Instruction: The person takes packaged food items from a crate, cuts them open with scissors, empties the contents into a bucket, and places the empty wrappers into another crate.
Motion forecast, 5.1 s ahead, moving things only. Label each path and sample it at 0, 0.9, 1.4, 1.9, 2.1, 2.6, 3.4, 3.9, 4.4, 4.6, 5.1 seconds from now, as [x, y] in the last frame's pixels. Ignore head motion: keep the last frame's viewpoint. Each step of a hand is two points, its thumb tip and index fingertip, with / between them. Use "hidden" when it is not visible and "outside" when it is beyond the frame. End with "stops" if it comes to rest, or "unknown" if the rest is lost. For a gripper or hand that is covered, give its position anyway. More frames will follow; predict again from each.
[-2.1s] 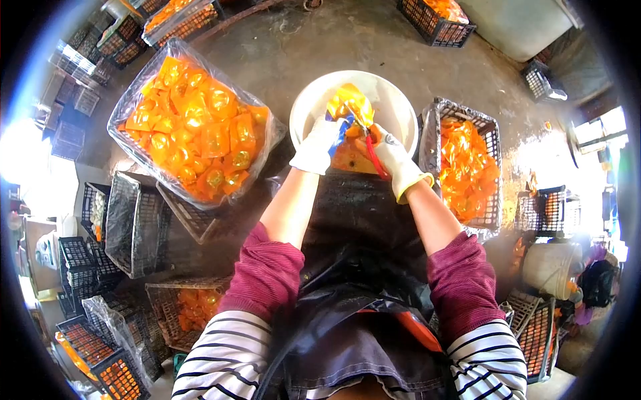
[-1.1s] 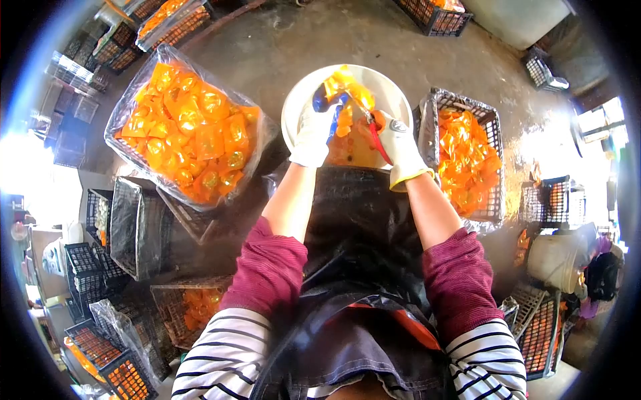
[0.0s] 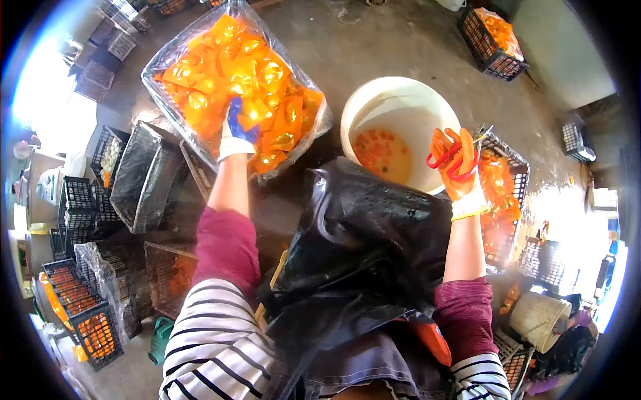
red-handled scissors: [463, 150] [404, 156] [411, 156] [414, 155] [418, 156] [424, 154] [429, 151] [427, 153] [471, 166] [463, 156] [460, 154]
orange food packet: [250, 110] [389, 108] [394, 112] [406, 117] [409, 121] [412, 121] [420, 120] [416, 122] hidden hidden hidden
left hand: [239, 96]/[246, 91] [383, 92]/[386, 90] [388, 98]/[396, 93] [419, 123]/[411, 113] [414, 128]/[409, 121] [405, 116]/[401, 111] [422, 128]/[417, 118] [419, 135]/[409, 115] [318, 106]/[288, 90] [311, 114]/[287, 95] [290, 92]/[292, 87]
right hand: [467, 137]/[448, 130] [394, 158]/[393, 149] [402, 154]/[398, 152] [413, 150]/[405, 148] [410, 149]/[407, 143] [419, 148]/[411, 146] [424, 148]/[424, 137] [427, 148]/[430, 139] [494, 154]/[472, 141] [481, 142]/[462, 132] [462, 137]/[445, 130]

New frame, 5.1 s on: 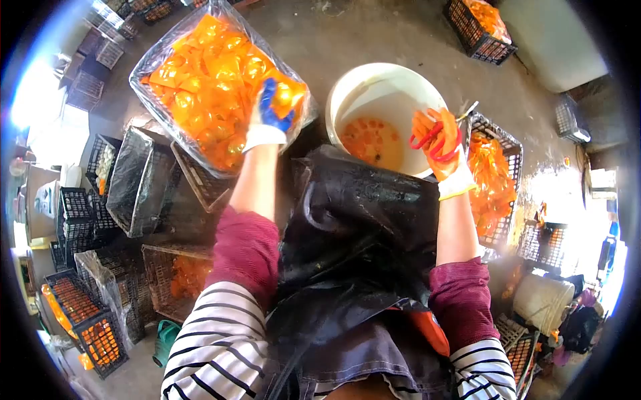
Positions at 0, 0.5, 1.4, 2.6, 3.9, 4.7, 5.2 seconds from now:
red-handled scissors: [447, 134] [394, 140] [412, 130] [411, 131] [458, 136] [452, 132] [393, 119]
orange food packet: [284, 95] [364, 88] [394, 79] [399, 90] hidden hidden hidden
left hand: [272, 84]/[275, 80] [353, 71]/[360, 69] [399, 86]/[397, 81] [397, 85]/[396, 95] [341, 125]/[337, 126] [295, 117]/[293, 113] [272, 154]/[264, 135]
right hand: [447, 116]/[430, 111] [384, 141]/[383, 132] [397, 122]/[397, 119] [407, 127]/[404, 123] [482, 128]/[462, 111] [448, 118]/[434, 110] [402, 122]/[401, 119]

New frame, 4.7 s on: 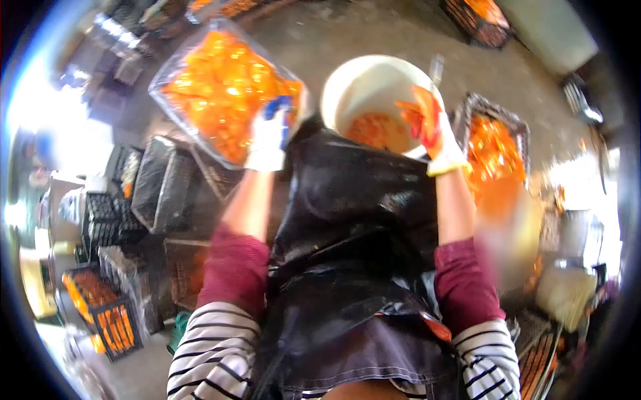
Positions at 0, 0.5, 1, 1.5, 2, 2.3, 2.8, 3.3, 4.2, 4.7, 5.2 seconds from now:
red-handled scissors: [433, 105] [384, 105] [394, 140] [388, 139] [408, 104] [500, 147] [479, 231] [494, 236] [381, 141] [374, 144] [380, 148]
small dark scrap: [384, 146] [384, 146] [384, 146] [381, 146] [384, 97] hidden hidden hidden hidden hidden hidden
left hand: [287, 107]/[287, 105] [279, 147]/[271, 131] [276, 144]/[269, 127] [276, 147]/[268, 129] [280, 143]/[269, 124] [278, 141]/[271, 128] stops
right hand: [424, 91]/[414, 88] [392, 106]/[392, 105] [411, 142]/[408, 143] [406, 142]/[405, 141] [412, 111]/[422, 110] [499, 141]/[506, 140] [485, 229]/[488, 229] [499, 235]/[501, 234] [401, 135]/[398, 139] [394, 141]/[391, 144] [398, 142]/[397, 146]

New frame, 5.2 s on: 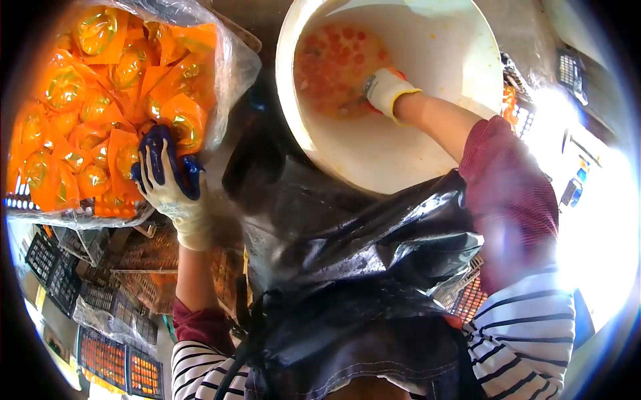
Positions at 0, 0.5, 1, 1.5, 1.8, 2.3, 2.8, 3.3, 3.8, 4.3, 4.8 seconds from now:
red-handled scissors: [362, 100] [364, 100] [422, 100] [490, 206] [470, 205] [480, 185] [499, 139] [342, 79] [329, 76] [333, 77] [437, 118]
white piece of egg: hidden hidden [368, 74] [480, 155] [436, 156] [385, 107] [337, 101] [264, 98] [248, 86] [257, 86] [354, 76]
orange egg yolk: hidden hidden [380, 77] [481, 163] [443, 164] [472, 137] hidden hidden hidden hidden hidden
left hand: [186, 158]/[162, 137] [190, 158]/[163, 137] [192, 161]/[160, 141] [395, 140]/[388, 69] [446, 141]/[447, 101] [390, 101]/[410, 80] [272, 67]/[285, 40] [208, 121]/[261, 37] [152, 130]/[239, 41] [167, 114]/[250, 38] [312, 73]/[345, 41]
right hand: [394, 100]/[391, 103] [397, 103]/[391, 106] [427, 119]/[435, 110] [491, 223]/[507, 191] [467, 225]/[486, 195] [471, 201]/[487, 182] [496, 159]/[506, 131] [382, 81]/[372, 80] [362, 75]/[353, 77] [362, 87]/[356, 81] [432, 132]/[427, 125]

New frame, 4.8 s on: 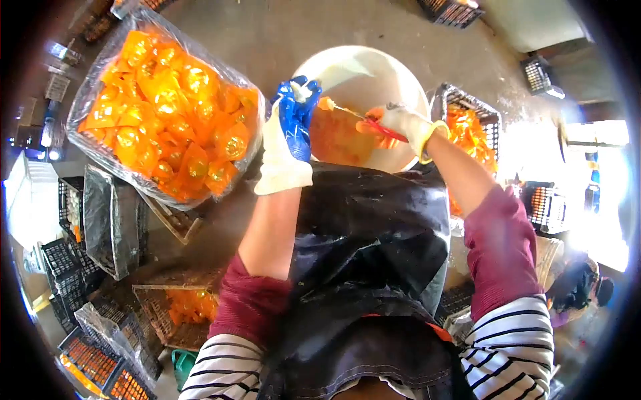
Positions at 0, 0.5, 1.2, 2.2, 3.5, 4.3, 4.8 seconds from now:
red-handled scissors: [367, 120] [407, 148] [404, 146] [387, 127] [489, 216] hidden hidden
white piece of egg: [301, 92] [338, 99] hidden hidden hidden hidden hidden
egg yolk with white bit: [325, 104] [366, 111] [354, 102] [341, 98] hidden hidden hidden
left hand: [286, 90]/[297, 83] [341, 102]/[340, 90] [339, 99]/[340, 94] [326, 91]/[335, 82] [307, 95]/[327, 90] [322, 133]/[322, 128] [185, 208]/[194, 179]
right hand: [364, 126]/[366, 129] [407, 152]/[404, 156] [403, 157]/[392, 150] [387, 138]/[395, 119] [489, 221]/[489, 213] [432, 202]/[430, 193] [420, 201]/[417, 198]

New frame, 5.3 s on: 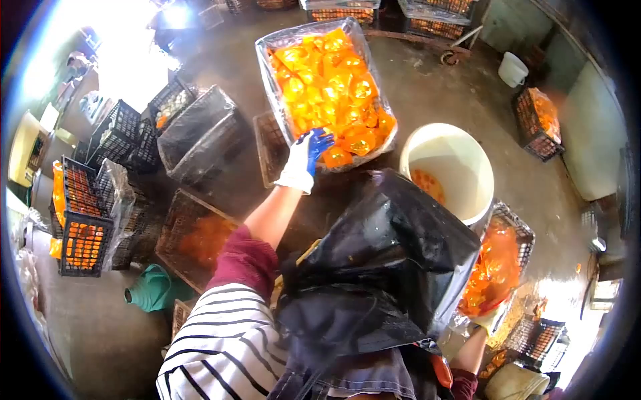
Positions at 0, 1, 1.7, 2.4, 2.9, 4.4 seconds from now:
red-handled scissors: hidden [484, 190] [486, 193] [485, 192] [479, 199] [450, 194]
orange food packet: hidden hidden hidden [318, 86] [383, 113] [436, 143]
left hand: [316, 135]/[324, 129] [348, 136]/[345, 115] [303, 72]/[306, 47] [324, 90]/[319, 81] [385, 122]/[384, 100] [432, 123]/[439, 123]
right hand: [504, 291]/[501, 283] [484, 186]/[475, 182] [486, 193]/[480, 187] [482, 188]/[474, 186] [475, 191]/[473, 187] [445, 192]/[444, 185]

